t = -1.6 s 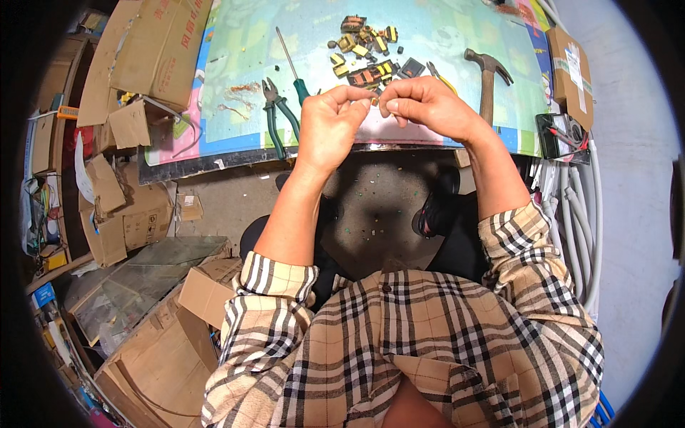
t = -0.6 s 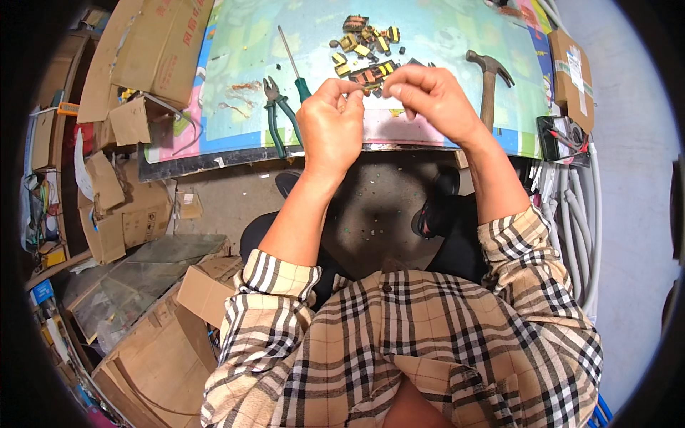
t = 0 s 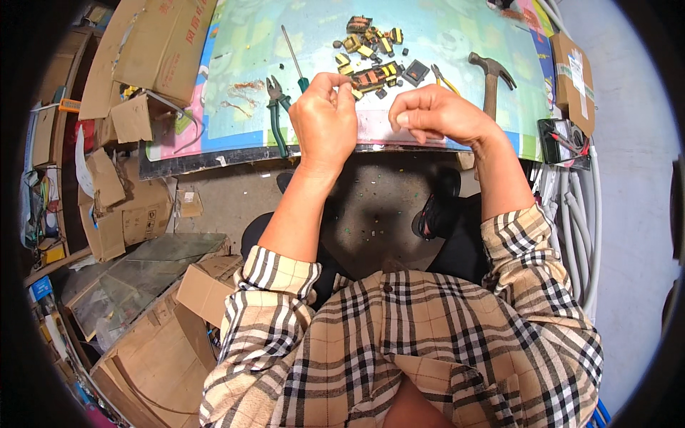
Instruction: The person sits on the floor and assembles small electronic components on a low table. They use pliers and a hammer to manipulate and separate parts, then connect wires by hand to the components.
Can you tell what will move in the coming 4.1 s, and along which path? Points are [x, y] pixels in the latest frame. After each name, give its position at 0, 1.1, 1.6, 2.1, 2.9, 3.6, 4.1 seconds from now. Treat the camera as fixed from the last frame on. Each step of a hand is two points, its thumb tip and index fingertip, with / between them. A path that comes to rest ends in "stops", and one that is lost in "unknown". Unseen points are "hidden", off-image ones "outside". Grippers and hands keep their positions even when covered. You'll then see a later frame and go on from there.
small wire-wound coil component: [354, 85] [360, 88] [359, 91] [370, 95] [366, 88] stops
left hand: [346, 85]/[346, 85] [354, 89]/[353, 88] [351, 89]/[349, 88] [361, 95]/[358, 92] [361, 93]/[358, 90] stops
right hand: [399, 118]/[396, 122] [388, 116]/[386, 118] [384, 104]/[383, 88] [379, 101]/[383, 98] [392, 91]/[390, 107] [399, 81]/[399, 93] [375, 100]/[374, 90]

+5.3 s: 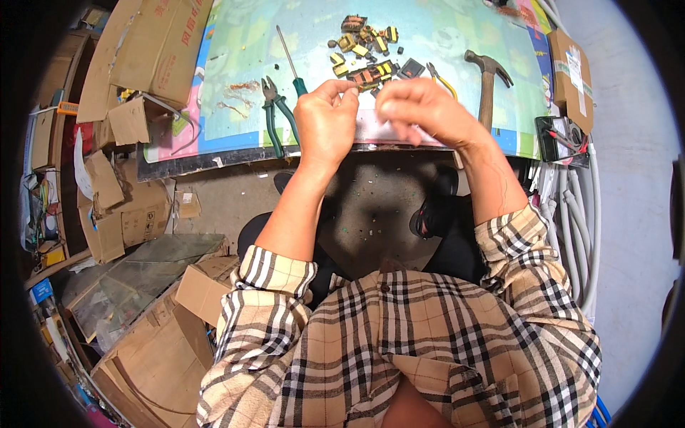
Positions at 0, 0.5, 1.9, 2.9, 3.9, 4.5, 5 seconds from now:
small wire-wound coil component: [359, 89] [336, 81] [359, 84] [359, 87] [362, 103] [352, 95] [360, 82]
thin copper wire strand: [495, 177] [403, 163] hidden hidden hidden [446, 141] hidden
left hand: [353, 91]/[353, 89] [331, 83]/[328, 83] [353, 85]/[353, 84] [352, 89]/[352, 87] [357, 103]/[358, 101] [342, 87]/[350, 93] [324, 63]/[359, 83]
right hand: [383, 109]/[382, 121] [394, 82]/[393, 70] [374, 116]/[372, 124] [384, 146]/[387, 155] [441, 51]/[430, 56] [442, 47]/[430, 51] [376, 96]/[372, 85]

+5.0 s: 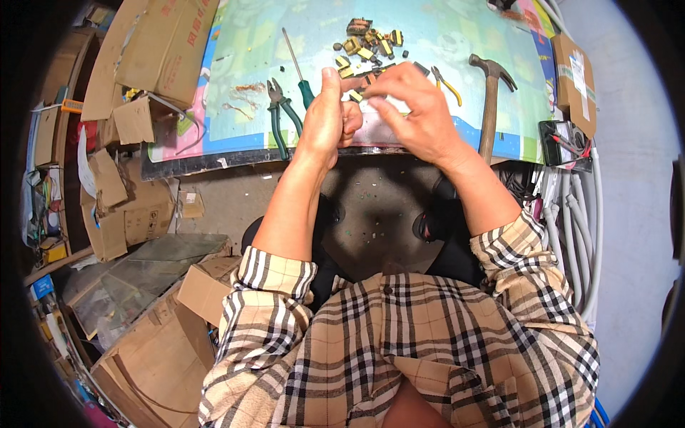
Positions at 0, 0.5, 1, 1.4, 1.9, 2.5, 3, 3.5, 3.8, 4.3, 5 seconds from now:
small wire-wound coil component: [363, 86] [359, 95] [368, 97] [367, 94] [370, 104] [374, 103] [376, 103] [374, 98] [368, 93] [367, 99] [379, 91]
thin copper wire strand: hidden hidden hidden [407, 167] [412, 176] [439, 196] [448, 193] [420, 186] [407, 175] [418, 178] [431, 183]
left hand: [327, 66]/[362, 86] [326, 65]/[369, 96] [330, 71]/[362, 96] [370, 106]/[364, 89] [363, 99]/[367, 103] [363, 101]/[362, 102] [352, 89]/[353, 89] [364, 94]/[365, 94] [353, 86]/[355, 95] [364, 102]/[367, 109] [359, 103]/[358, 111]
right hand: [379, 100]/[375, 89] [363, 127]/[357, 119] [375, 99]/[372, 98] [375, 98]/[374, 99] [378, 102]/[380, 103] [378, 102]/[385, 112] [381, 100]/[386, 110] [381, 100]/[391, 103] [381, 98]/[386, 96] [378, 103]/[376, 92] [384, 97]/[382, 92]

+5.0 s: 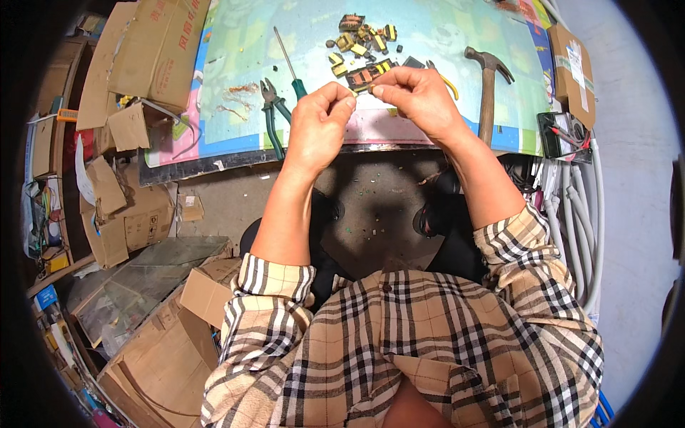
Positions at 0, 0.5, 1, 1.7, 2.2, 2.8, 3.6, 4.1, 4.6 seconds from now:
small wire-wound coil component: [371, 88] [390, 77] [384, 89] [387, 83] [389, 79] [385, 87] [365, 99] [368, 101] [362, 98]
thin copper wire strand: [428, 179] [433, 174] [440, 178] [402, 166] [424, 161] [422, 172] [425, 180] [421, 178] [417, 177]
left hand: [352, 101]/[352, 108] [333, 93]/[334, 102] [303, 95]/[305, 101] [281, 84]/[286, 93] [241, 97]/[244, 99] [260, 110]/[247, 112] [360, 101]/[362, 104] [358, 102]/[361, 106] [358, 106]/[359, 107]
right hand: [377, 93]/[374, 88] [391, 78]/[389, 79] [387, 89]/[387, 92] [393, 82]/[393, 85] [398, 81]/[400, 80] [396, 89]/[395, 88] [378, 101]/[375, 96] [377, 101]/[375, 104] [371, 104]/[369, 100]

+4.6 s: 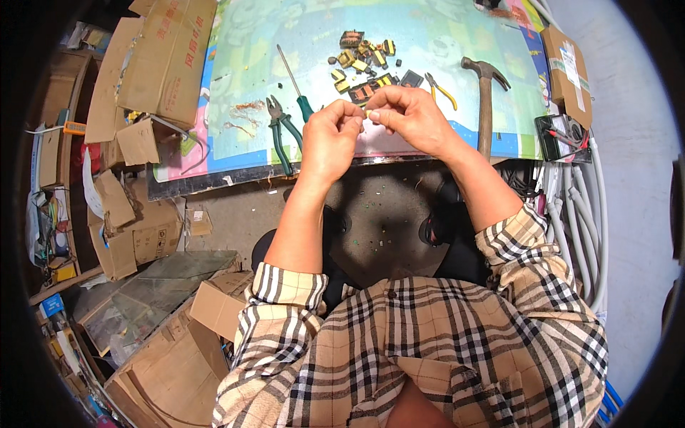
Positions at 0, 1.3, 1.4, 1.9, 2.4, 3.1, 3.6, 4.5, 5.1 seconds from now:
small wire-wound coil component: [364, 111] [363, 110] [363, 112] [363, 112] [358, 107] [371, 114] [365, 112] [376, 105] [378, 103]
thin copper wire strand: [418, 184] [353, 179] [353, 186] [379, 177] [405, 169] hidden hidden [441, 190] [414, 184]
left hand: [361, 119]/[361, 119] [356, 108]/[357, 116] [355, 111]/[357, 118] [358, 121]/[357, 119] [346, 111]/[351, 105] [365, 120]/[369, 122] [363, 118]/[365, 121] [364, 121]/[363, 125] [369, 127]/[369, 133]
right hand: [373, 117]/[370, 113] [374, 110]/[378, 109] [373, 111]/[376, 109] [372, 111]/[375, 113] [377, 106]/[380, 113] [375, 107]/[372, 114] [372, 112]/[373, 105] [377, 104]/[377, 103] [379, 101]/[377, 102]

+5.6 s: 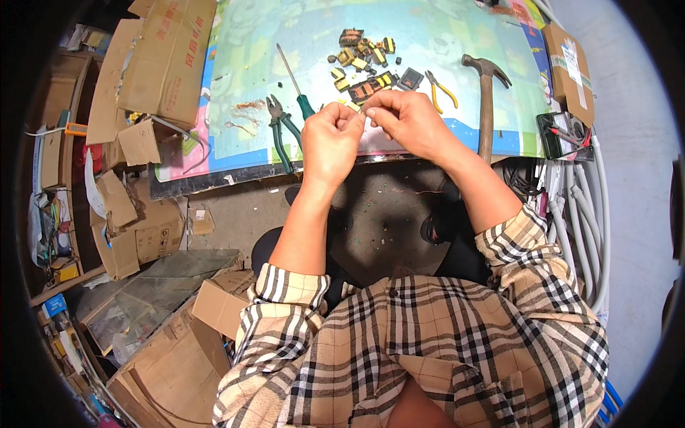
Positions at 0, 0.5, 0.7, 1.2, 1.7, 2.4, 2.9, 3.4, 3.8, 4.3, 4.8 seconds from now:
small wire-wound coil component: [363, 110] [377, 103] [381, 104] [371, 110] [364, 112] [364, 108] [363, 104] [361, 105] [359, 108] [361, 106] [372, 113]
thin copper wire strand: [415, 184] [417, 187] [448, 184] [417, 194] hidden hidden hidden hidden hidden [418, 173] [365, 182]
left hand: [359, 117]/[356, 123] [349, 118]/[342, 124] [343, 115]/[338, 122] [351, 119]/[347, 116] [358, 117]/[354, 117] [359, 113]/[356, 114] [362, 110]/[357, 110] [354, 109]/[356, 107] [350, 109]/[354, 106] [356, 112]/[359, 109] [367, 117]/[369, 115]
right hand: [372, 114]/[370, 112] [384, 99]/[384, 100] [388, 99]/[386, 103] [378, 111]/[377, 113] [377, 115]/[377, 111] [374, 110]/[375, 117] [372, 105]/[370, 109] [372, 106]/[367, 106] [372, 110]/[368, 106] [371, 105]/[358, 97] [379, 106]/[373, 102]

